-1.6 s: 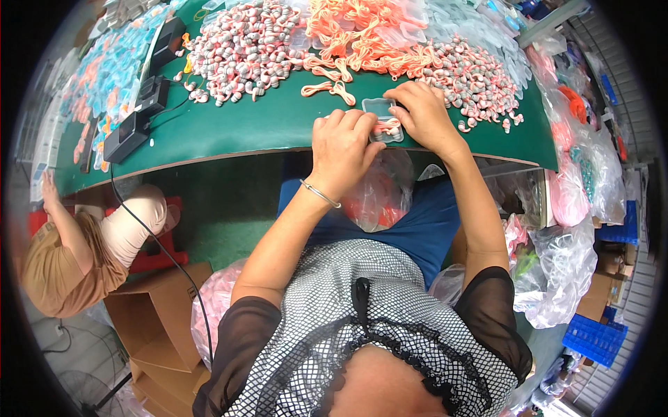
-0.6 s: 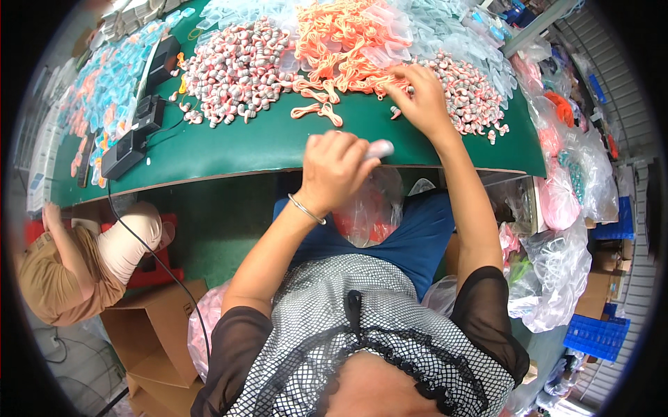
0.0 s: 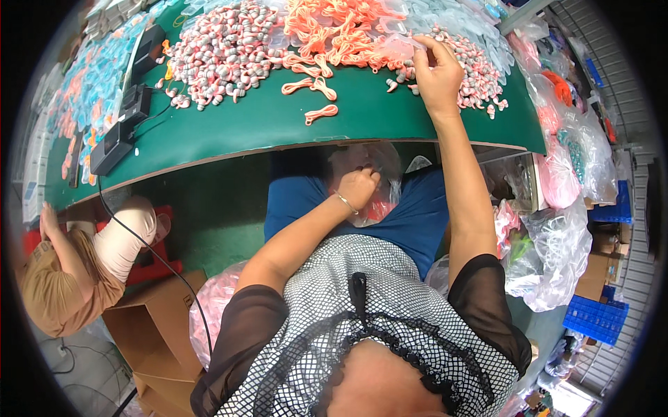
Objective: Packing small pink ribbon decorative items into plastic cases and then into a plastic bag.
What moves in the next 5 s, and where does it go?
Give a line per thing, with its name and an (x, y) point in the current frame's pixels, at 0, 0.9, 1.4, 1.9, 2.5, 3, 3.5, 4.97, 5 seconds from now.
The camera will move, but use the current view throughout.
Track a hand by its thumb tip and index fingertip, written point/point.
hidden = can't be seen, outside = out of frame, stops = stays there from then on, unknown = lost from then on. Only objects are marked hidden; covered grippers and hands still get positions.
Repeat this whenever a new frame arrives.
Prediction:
clear plastic case: (398, 48) (370, 113) (370, 113) (370, 113) (370, 113) (369, 114) (369, 123) (377, 123) (378, 123)
pink and grey earplug: hidden (405, 81) (400, 99) (392, 100) (384, 112) (377, 124) hidden hidden hidden
left hand: (375, 187)/(371, 183) (321, 113)/(317, 111) (261, 79)/(257, 73) (262, 79)/(262, 72) (367, 129)/(366, 123) (369, 130)/(366, 118) (368, 138)/(362, 117) (368, 136)/(367, 98) (368, 137)/(368, 101)
right hand: (418, 50)/(416, 37) (407, 90)/(409, 83) (406, 98)/(403, 89) (396, 100)/(394, 91) (380, 128)/(375, 120) (380, 126)/(374, 115) (334, 91)/(338, 80) (389, 133)/(387, 115) (388, 138)/(386, 117)

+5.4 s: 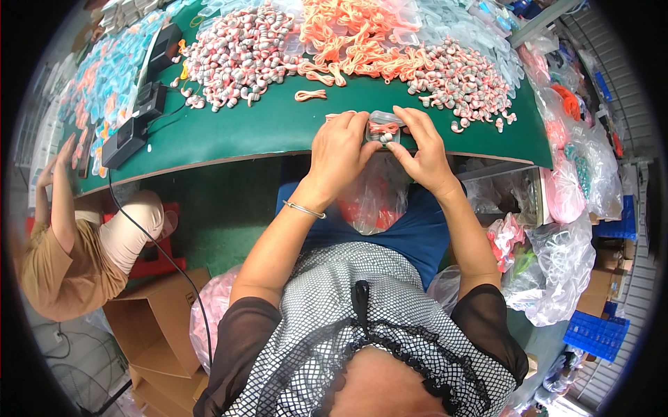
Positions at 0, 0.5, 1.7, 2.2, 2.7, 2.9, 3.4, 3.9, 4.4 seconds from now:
left hand: (376, 146)/(367, 117) (375, 148)/(370, 124) (375, 147)/(371, 111) (378, 147)/(371, 111) (375, 146)/(381, 103) (377, 146)/(381, 105) (378, 143)/(378, 116) (385, 148)/(379, 135) (384, 199)/(382, 194)
right hand: (392, 142)/(395, 110) (405, 128)/(397, 109) (391, 144)/(392, 128) (389, 147)/(390, 126) (387, 147)/(391, 129) (389, 149)/(391, 129) (390, 146)/(393, 119) (395, 144)/(391, 133) (403, 51)/(402, 44)

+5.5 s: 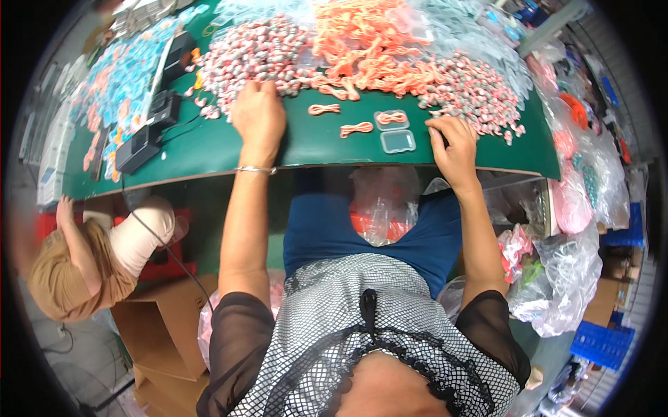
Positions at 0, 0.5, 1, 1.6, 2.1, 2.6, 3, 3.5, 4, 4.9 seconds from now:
coiled pink cord: (391, 117) (391, 117) (391, 117) (391, 117) (392, 117) (388, 117) (387, 116) (389, 115) (403, 120) (406, 136)
pink and grey earplug: hidden (324, 127) (326, 131) hidden hidden hidden hidden hidden (399, 135) hidden
pink and grey earplug: (435, 113) (432, 115) (430, 122) (400, 142) (404, 143) (404, 140) (404, 141) (404, 139) (408, 142) (408, 144)
left hand: (273, 92)/(270, 88) (322, 126)/(322, 118) (324, 135)/(323, 126) (388, 142)/(394, 136) (395, 144)/(391, 135) (392, 147)/(395, 143) (391, 142)/(398, 138) (392, 153)/(392, 135) (394, 147)/(391, 119) (401, 146)/(403, 105)
right hand: (432, 129)/(430, 124) (436, 119)/(437, 112) (432, 122)/(432, 116) (402, 144)/(405, 137) (412, 125)/(410, 118) (405, 120)/(403, 110) (400, 119)/(400, 112) (399, 118)/(404, 114) (412, 125)/(417, 122) (420, 126)/(421, 116)

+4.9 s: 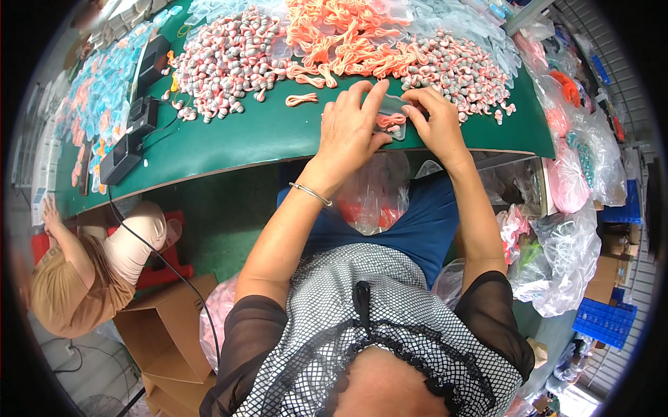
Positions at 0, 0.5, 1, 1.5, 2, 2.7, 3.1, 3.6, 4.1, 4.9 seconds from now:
clear plastic case: (391, 118) (394, 125) (406, 143) hidden hidden hidden hidden hidden hidden hidden
clear plastic case: hidden (392, 6) (392, 6) (389, 3) (396, 16) (382, 76) (377, 115) (381, 118) stops
pink and grey earplug: hidden hidden hidden hidden hidden (262, 91) (276, 104) (282, 112) (360, 123) (375, 130)
pink and grey earplug: hidden hidden hidden hidden hidden hidden hidden hidden (407, 103) (385, 129)
left hand: (386, 132)/(385, 88) (388, 133)/(388, 119) (399, 157)/(396, 140) (378, 196)/(378, 194) (353, 134)/(354, 124) (261, 94)/(255, 88) (271, 104)/(265, 104) (277, 115)/(277, 108) (355, 126)/(356, 116) (380, 142)/(374, 128)
right hand: (405, 110)/(405, 99) (399, 132)/(400, 114) (418, 78)/(413, 66) (403, 30)/(393, 22) (408, 39)/(399, 34) (400, 99)/(390, 95) (386, 142)/(378, 137) (401, 111)/(397, 104) (411, 106)/(413, 100) (390, 132)/(392, 126)

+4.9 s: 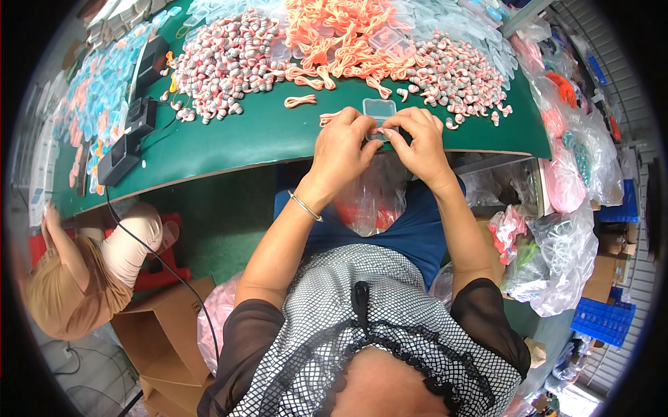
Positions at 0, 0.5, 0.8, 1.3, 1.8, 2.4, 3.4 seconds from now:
coiled pink cord: (379, 88) (374, 83) (383, 90) (379, 127) (382, 124) hidden hidden
left hand: (377, 143)/(372, 129) (378, 143)/(372, 122) (378, 145)/(371, 110) (377, 144)/(376, 117) (379, 143)/(374, 114) (379, 138)/(377, 114) (380, 199)/(379, 194)
right hand: (387, 133)/(389, 128) (381, 85)/(381, 80) (389, 96)/(390, 89) (392, 127)/(389, 123) (395, 108)/(394, 101) (392, 140)/(390, 121) (390, 64)/(397, 40)

